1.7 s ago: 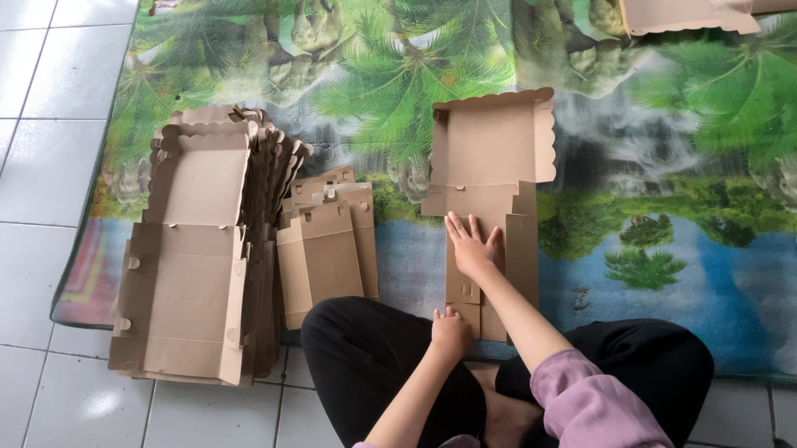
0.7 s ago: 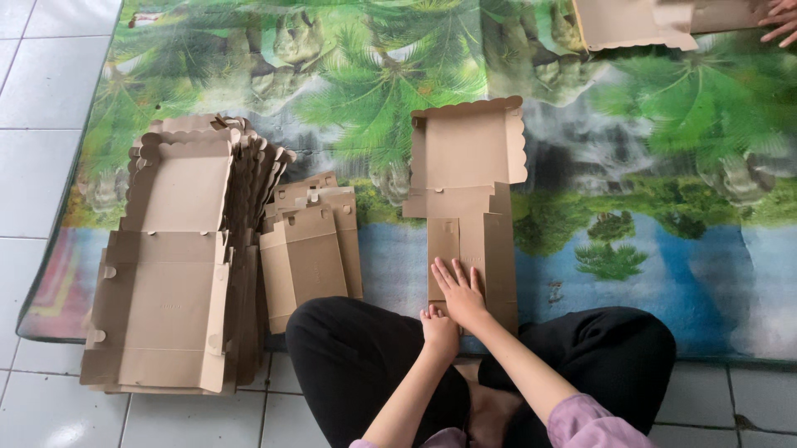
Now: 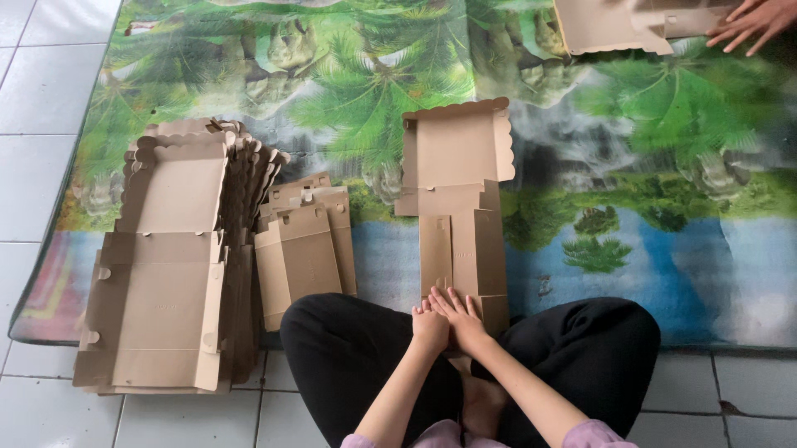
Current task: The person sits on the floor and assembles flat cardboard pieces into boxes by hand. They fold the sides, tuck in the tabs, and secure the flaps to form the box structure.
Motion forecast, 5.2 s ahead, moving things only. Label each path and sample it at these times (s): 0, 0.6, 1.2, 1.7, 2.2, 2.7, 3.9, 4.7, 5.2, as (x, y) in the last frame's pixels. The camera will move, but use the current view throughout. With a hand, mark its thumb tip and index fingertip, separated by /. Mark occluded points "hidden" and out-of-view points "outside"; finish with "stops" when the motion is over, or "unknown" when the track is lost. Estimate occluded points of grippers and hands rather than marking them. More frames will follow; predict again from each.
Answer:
left hand: (443, 329)/(439, 312) (430, 321)/(431, 310) (466, 310)/(448, 277) (469, 314)/(447, 285) (468, 309)/(447, 276) (468, 309)/(447, 273) (466, 318)/(444, 273) (469, 316)/(445, 270) (469, 319)/(449, 283)
right hand: (454, 323)/(428, 297) (529, 294)/(520, 272) (476, 264)/(454, 260) (422, 243)/(399, 221) (435, 233)/(419, 210) (437, 219)/(417, 195) (429, 222)/(418, 203) (424, 209)/(417, 187) (430, 244)/(422, 220)

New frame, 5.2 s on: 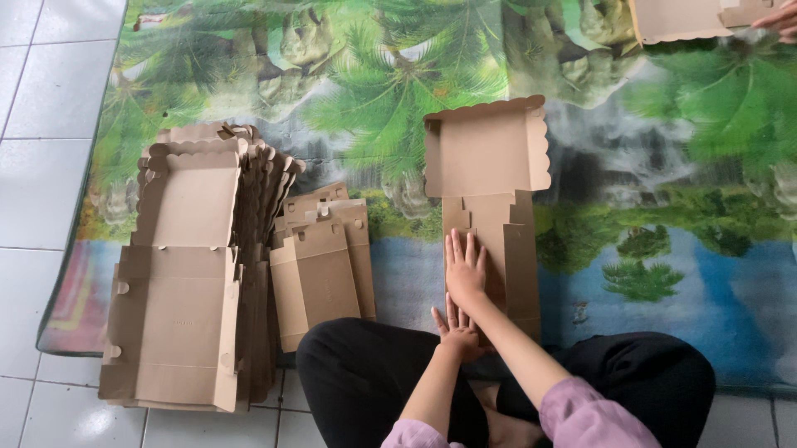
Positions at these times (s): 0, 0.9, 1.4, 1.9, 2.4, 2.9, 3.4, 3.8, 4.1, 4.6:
right hand: (455, 266)/(447, 239) (521, 258)/(515, 219) (520, 250)/(516, 205) (524, 252)/(517, 211) (527, 259)/(518, 226) (526, 277)/(520, 242) (526, 293)/(521, 260) (521, 298)/(522, 268) (522, 295)/(521, 264) (529, 251)/(521, 224)

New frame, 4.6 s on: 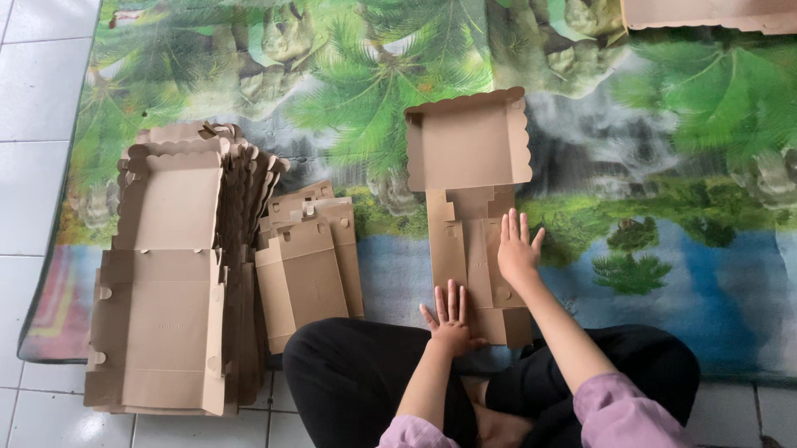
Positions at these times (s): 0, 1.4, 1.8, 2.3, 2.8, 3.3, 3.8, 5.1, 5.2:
right hand: (514, 245)/(506, 218) (516, 269)/(510, 241) (519, 278)/(511, 256) (526, 296)/(511, 269) (526, 334)/(519, 290) (513, 329)/(515, 298) (502, 339)/(510, 314) (503, 366)/(491, 342) (501, 369)/(484, 348)

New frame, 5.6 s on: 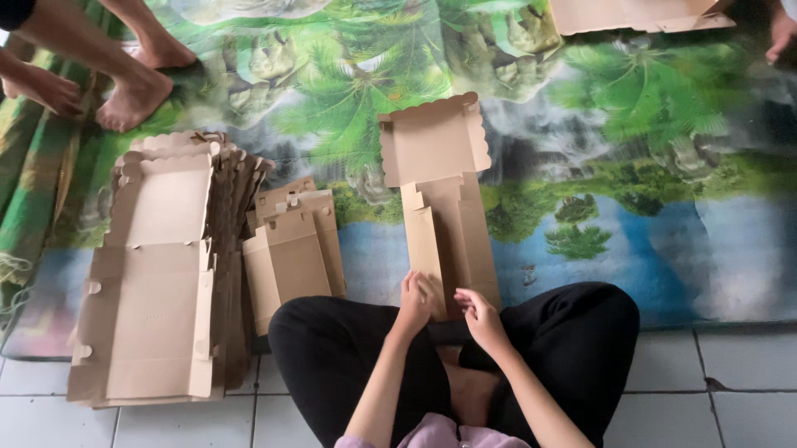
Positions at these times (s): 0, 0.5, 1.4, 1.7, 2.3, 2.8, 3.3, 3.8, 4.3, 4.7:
left hand: (434, 296)/(421, 273) (438, 281)/(426, 282) (410, 276)/(412, 273) (427, 279)/(428, 279) (430, 278)/(429, 281) (434, 280)/(431, 282) (439, 283)/(434, 284) (433, 275)/(432, 284) (433, 275)/(431, 295) (419, 272)/(432, 288)
right hand: (470, 309)/(456, 289) (446, 316)/(434, 289) (439, 310)/(444, 302) (455, 292)/(458, 290) (440, 279)/(439, 275) (440, 282)/(437, 276) (439, 280)/(437, 274) (439, 279)/(436, 274) (441, 274)/(440, 272) (432, 289)/(444, 289)

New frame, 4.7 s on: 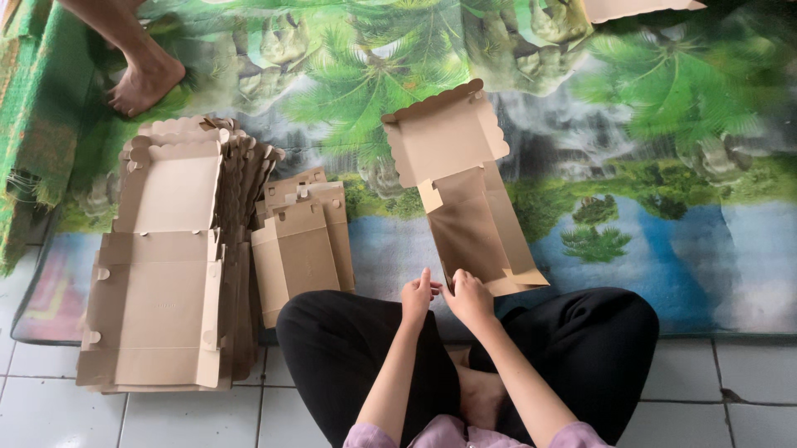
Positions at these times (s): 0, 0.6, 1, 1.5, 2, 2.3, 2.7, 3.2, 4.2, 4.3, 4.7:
brown cardboard box with scalloped lid: (461, 197) (461, 196) (453, 199) (449, 202) (450, 207) (440, 210) stops
left hand: (429, 269)/(442, 285) (430, 270)/(442, 285) (398, 265)/(411, 276) (420, 267)/(426, 288) (465, 297)/(452, 308) (480, 318)/(465, 306) (465, 303)/(458, 301) (462, 300)/(458, 299) (465, 304)/(459, 303) (466, 310)/(460, 303) (463, 314)/(463, 302)
right hand: (443, 287)/(455, 288) (453, 282)/(455, 286) (426, 286)/(432, 297) (473, 270)/(501, 269) (493, 280)/(498, 280) (489, 286)/(491, 286) (480, 293)/(482, 293) (472, 294)/(475, 289) (463, 299)/(471, 291) stops

